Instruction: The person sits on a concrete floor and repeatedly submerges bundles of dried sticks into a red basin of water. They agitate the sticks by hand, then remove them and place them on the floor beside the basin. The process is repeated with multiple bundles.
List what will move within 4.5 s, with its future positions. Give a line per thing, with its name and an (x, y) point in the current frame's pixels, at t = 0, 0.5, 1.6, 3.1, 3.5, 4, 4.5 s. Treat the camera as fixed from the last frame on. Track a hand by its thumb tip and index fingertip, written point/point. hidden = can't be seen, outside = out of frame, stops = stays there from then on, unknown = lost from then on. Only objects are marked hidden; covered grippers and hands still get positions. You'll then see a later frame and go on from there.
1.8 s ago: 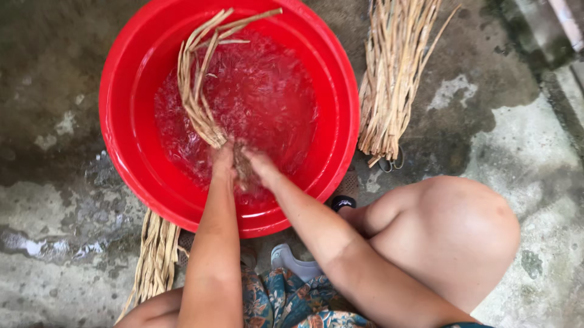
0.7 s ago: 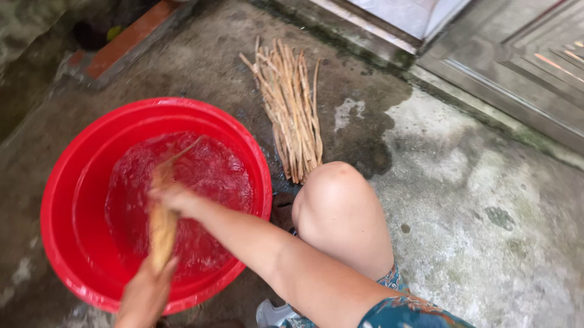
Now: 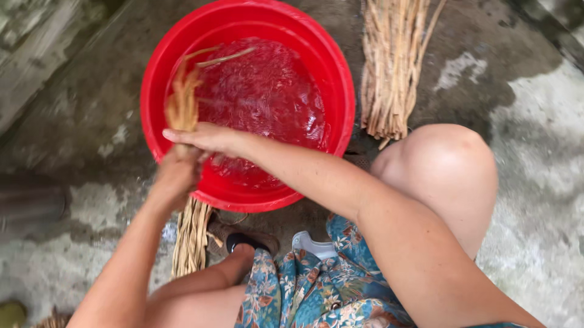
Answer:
bundle of dried sticks: (182, 109) (262, 116) (264, 122) (253, 141) (196, 119) (249, 133) (225, 83)
left hand: (196, 148)/(198, 156) (244, 177)/(233, 175) (232, 184)/(222, 182) (228, 192)/(229, 167) (177, 168)/(173, 148) (224, 180)/(219, 173) (220, 135)/(213, 124)
right hand: (173, 135)/(183, 134) (263, 79)/(263, 80) (288, 71)/(280, 74) (256, 108)/(253, 110) (277, 90)/(276, 104) (250, 108)/(246, 109) (274, 124)/(280, 119)

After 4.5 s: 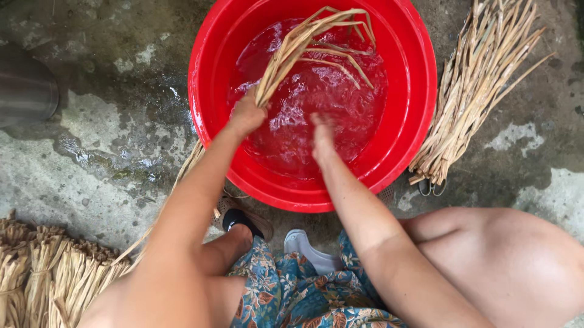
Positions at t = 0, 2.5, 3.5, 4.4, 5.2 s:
bundle of dried sticks: (290, 50) outside hidden hidden hidden
bundle of dried sticks: hidden hidden hidden (170, 208) (124, 170)
left hand: (264, 108)/(260, 91) (246, 81)/(236, 48) unknown
right hand: (322, 113)/(328, 109) (569, 74)/(577, 77) (461, 73)/(463, 62) (473, 62)/(484, 31) (452, 71)/(452, 43)

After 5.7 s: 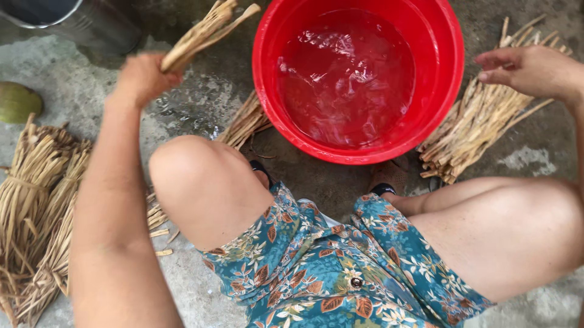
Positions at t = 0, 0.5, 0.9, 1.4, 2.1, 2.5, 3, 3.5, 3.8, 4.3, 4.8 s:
bundle of dried sticks: (190, 44) (333, 47) (340, 65) (328, 66) (338, 47) (325, 54) (329, 57) (336, 72) (347, 82) (335, 82) (336, 92)
left hand: (182, 79)/(176, 67) (307, 40)/(331, 6) (305, 95)/(295, 79) (335, 89)/(328, 106) (336, 65)/(346, 73) (324, 63)/(337, 74) (336, 77)/(337, 85) (355, 134)/(354, 132) (333, 81)/(334, 100) (335, 71)/(345, 81) (341, 88)/(343, 91)
right hand: (480, 80)/(481, 62) (470, 81)/(468, 60) (422, 68)/(429, 54) (340, 95)/(335, 99) (345, 62)/(354, 59) (327, 76)/(328, 82) (334, 85)/(342, 76) (337, 85)/(339, 89) (337, 84)/(337, 87) (341, 67)/(347, 66) (363, 84)/(360, 92)

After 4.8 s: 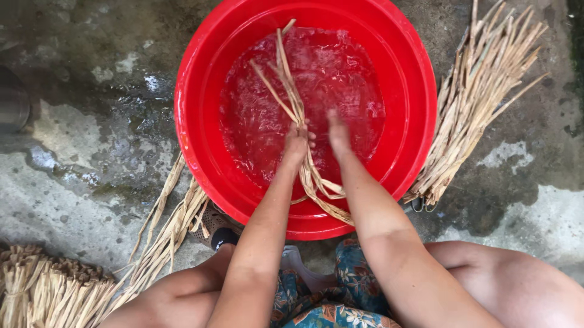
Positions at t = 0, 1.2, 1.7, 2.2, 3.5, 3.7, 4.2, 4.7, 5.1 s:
bundle of dried sticks: (299, 128) (317, 164) (329, 121) (297, 79) (359, 97) (385, 87) (279, 18) (307, 58) (392, 110)
left hand: (305, 125)/(308, 124) (323, 123)/(311, 112) (340, 151)/(338, 144) (299, 128)/(291, 115) (327, 202)/(324, 184) (312, 272)/(299, 241) (233, 73)/(238, 92) (328, 129)/(322, 122) (378, 287)/(348, 257)
right hand: (329, 110)/(329, 110) (335, 101)/(325, 113) (348, 38)/(332, 39) unknown

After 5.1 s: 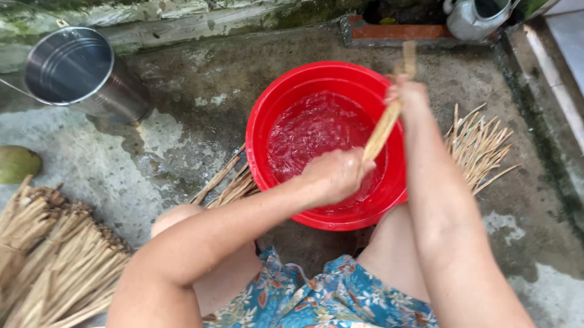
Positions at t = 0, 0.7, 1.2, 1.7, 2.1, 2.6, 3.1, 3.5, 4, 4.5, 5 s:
bundle of dried sticks: (387, 123) (335, 69) (367, 117) (364, 115) (345, 77) (379, 126) (380, 132) (327, 82) (376, 132) (360, 112) (325, 94)
left hand: (371, 161)/(356, 163) (314, 101)/(315, 103) (359, 153)/(347, 151) (296, 133)/(299, 132) (332, 105)/(332, 115) (370, 172)/(359, 166) (316, 158)/(311, 155) (330, 114)/(327, 123) (362, 185)/(348, 182) (307, 153)/(306, 147) (337, 141)/(332, 143)
right hand: (401, 78)/(395, 82) (359, 68)/(353, 77) (369, 78)/(360, 83) (493, 97)/(477, 98) (339, 84)/(335, 89) (386, 87)/(379, 90) (492, 91)/(480, 95) (316, 103)/(333, 87) (387, 93)/(380, 97) (466, 89)/(450, 96) (321, 109)/(323, 99)

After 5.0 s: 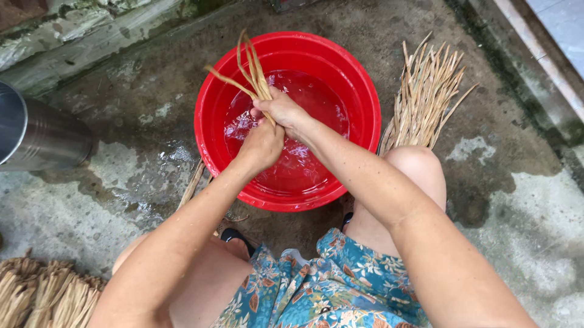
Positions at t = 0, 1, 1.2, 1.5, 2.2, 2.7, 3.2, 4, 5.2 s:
bundle of dried sticks: (259, 84) (261, 93) (256, 105) (309, 136) (300, 129) (294, 125) (289, 137) (262, 71) (261, 108)
left hand: (284, 130)/(281, 133) (244, 134)/(244, 134) (277, 150)/(275, 153) (295, 181)/(286, 182) (268, 167)/(261, 161) (254, 153)/(249, 149) (306, 178)/(305, 173) (237, 110)/(240, 114) (249, 138)/(247, 144)
right hand: (262, 99)/(261, 88) (316, 79)/(316, 90) (256, 122)/(256, 121) (310, 111)/(304, 119) (313, 148)/(322, 149) (318, 150)/(318, 151) (292, 160)/(295, 159) (315, 47)/(316, 72) (275, 100)/(275, 106)

